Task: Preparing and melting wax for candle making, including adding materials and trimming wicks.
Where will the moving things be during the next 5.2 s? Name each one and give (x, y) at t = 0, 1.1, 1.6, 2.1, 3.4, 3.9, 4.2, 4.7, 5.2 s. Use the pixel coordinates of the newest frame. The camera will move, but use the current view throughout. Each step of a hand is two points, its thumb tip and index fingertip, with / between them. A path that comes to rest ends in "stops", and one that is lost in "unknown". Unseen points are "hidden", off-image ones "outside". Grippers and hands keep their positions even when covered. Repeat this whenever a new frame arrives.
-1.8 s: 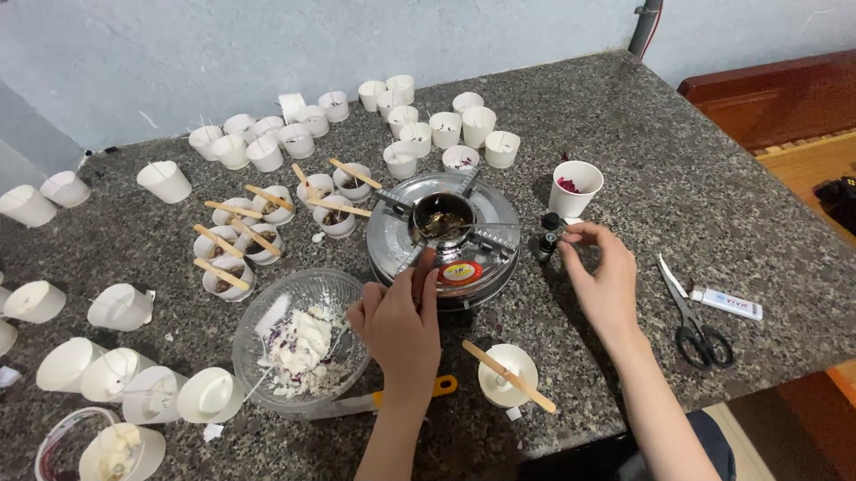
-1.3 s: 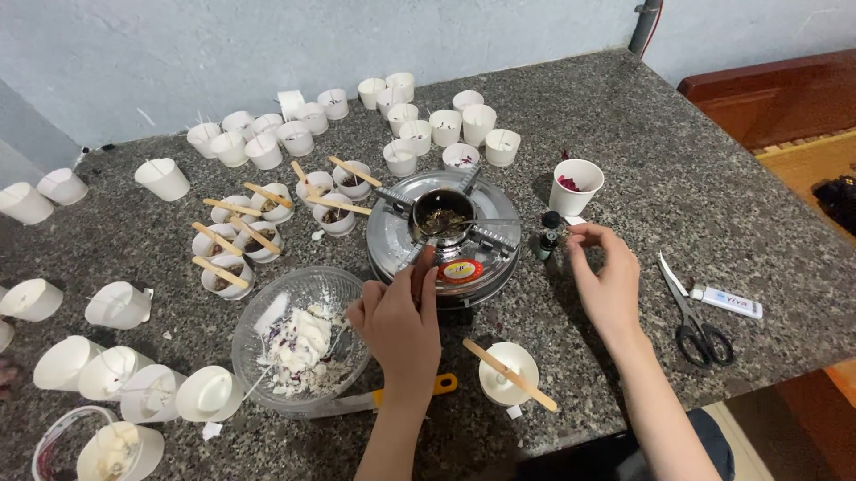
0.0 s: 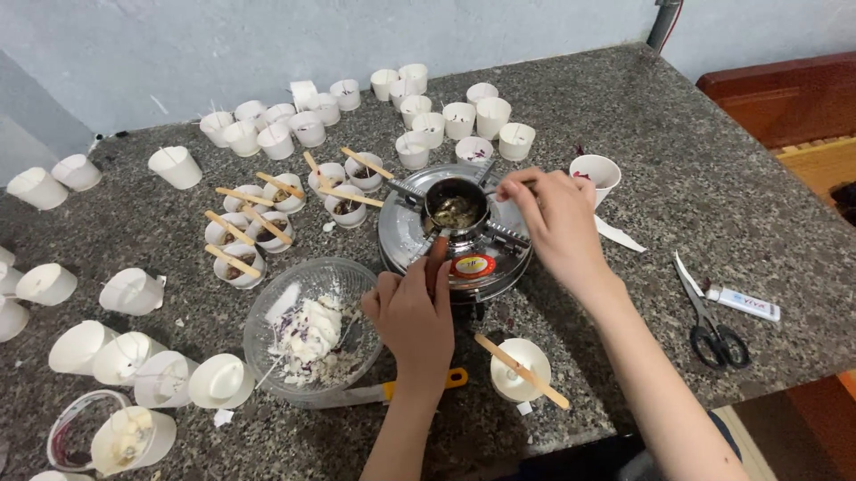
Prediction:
small metal pot with wooden handle: (455, 208) (457, 206) (584, 242) (602, 298) (591, 290) (589, 291) (587, 289) (619, 329) (580, 321)
metal spoon: (481, 198) (503, 215) (650, 305) (650, 305) (650, 305) (650, 305) (650, 305) hidden hidden
white paper cup with wick: (519, 370) (519, 370) (519, 370) (519, 370) (521, 353) (528, 357) (535, 371) stops
wooden wick-holder stick: (522, 370) (522, 370) (522, 370) (522, 370) (521, 341) (543, 356) (557, 383) stops
left hand: (452, 263)/(427, 266) (450, 261)/(428, 264) (563, 331)/(557, 313) (658, 440)/(613, 397) (531, 382)/(491, 346) (532, 389)/(493, 353) (544, 407)/(462, 353) (713, 321)/(700, 249) (619, 296)/(618, 292)
right hand: (508, 184)/(502, 194) (542, 227)/(537, 215) (589, 338)/(571, 372) (620, 364)/(608, 390) (525, 356)/(522, 344) (603, 361)/(598, 372) (616, 353)/(616, 370) (662, 374)/(649, 378) (654, 391)/(635, 370)

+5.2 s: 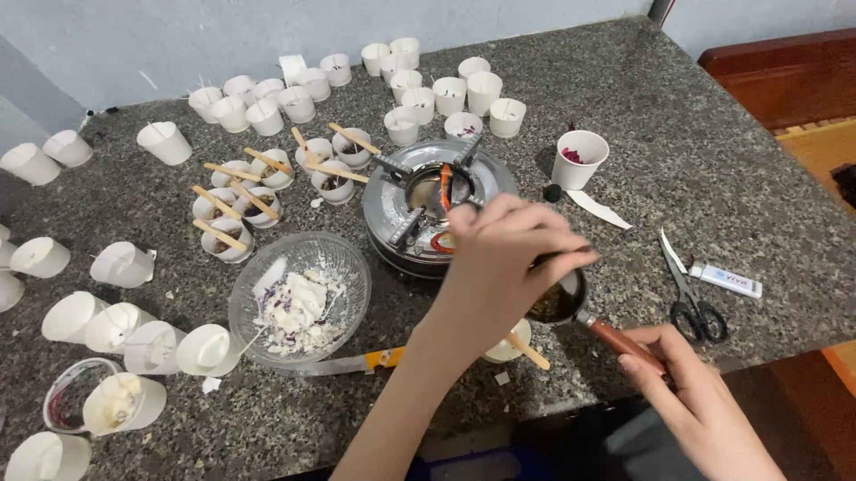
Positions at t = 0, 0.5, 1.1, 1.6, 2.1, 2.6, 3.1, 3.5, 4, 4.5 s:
small metal pot with wooden handle: (559, 294) (533, 291) (532, 290) (538, 286) (536, 286) (553, 274) (569, 265) (559, 237) stops
metal spoon: hidden hidden hidden hidden hidden (524, 289) (558, 287) (540, 269) stops
left hand: (588, 264)/(588, 260) (503, 304)/(514, 293) (490, 321)/(502, 316) (489, 322)/(501, 319) (492, 324)/(500, 316) (510, 309)/(511, 318) (533, 324)/(541, 312) (491, 372)/(497, 359) (478, 374)/(477, 354) (472, 368)/(474, 349)
right hand: (627, 361)/(612, 341) (602, 378)/(597, 344) (611, 382)/(606, 343) (618, 379)/(615, 338) (615, 379)/(611, 340) (632, 343)/(611, 339) (636, 318)/(620, 324) (579, 309)/(606, 300) (621, 245)/(629, 247) (570, 146)/(571, 144)

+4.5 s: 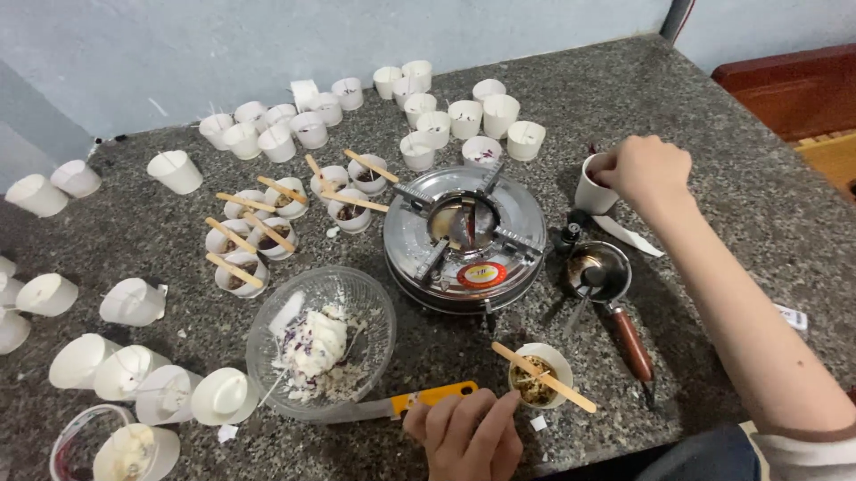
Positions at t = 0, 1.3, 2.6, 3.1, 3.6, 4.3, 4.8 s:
black-handled scissors: (747, 347) (747, 347) outside outside stops
dried red petal: hidden (554, 411) (525, 397) (533, 397) stops
left hand: (514, 419)/(515, 397) (549, 421)/(541, 405) (520, 401)/(523, 400) (533, 406)/(536, 402) (536, 407)/(539, 405) (531, 405)/(534, 399) (524, 404)/(527, 400)
right hand: (599, 172)/(598, 169) (666, 373)/(642, 356) outside (543, 472)/outside (543, 479)/outside (542, 474)/outside outside

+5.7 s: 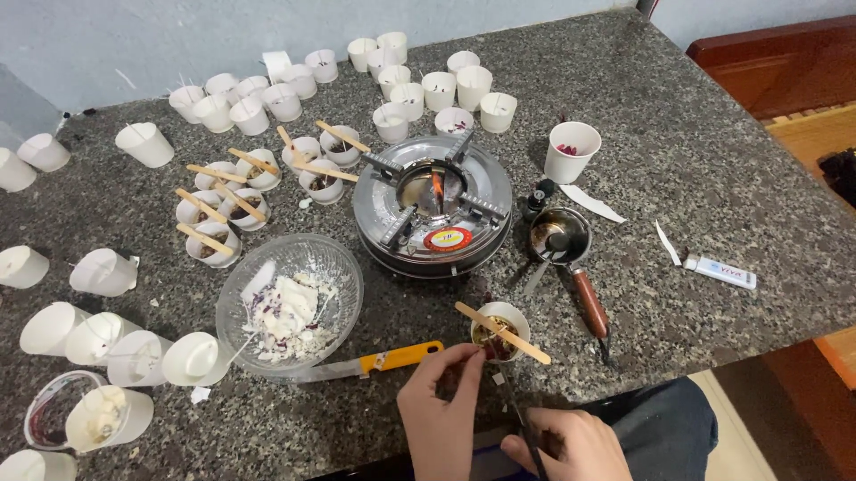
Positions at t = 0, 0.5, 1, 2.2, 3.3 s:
black-handled scissors: (526, 428) (526, 426) (525, 423) (553, 389) (650, 315)
left hand: (478, 354)/(481, 350) (478, 353)/(481, 348) (482, 355)/(487, 351) (494, 351)/(483, 350) (498, 390)/(447, 357)
right hand: (501, 434)/(555, 447) (503, 428)/(560, 446) (506, 425)/(560, 443) (541, 406)/(552, 453) (504, 397)/(515, 298)

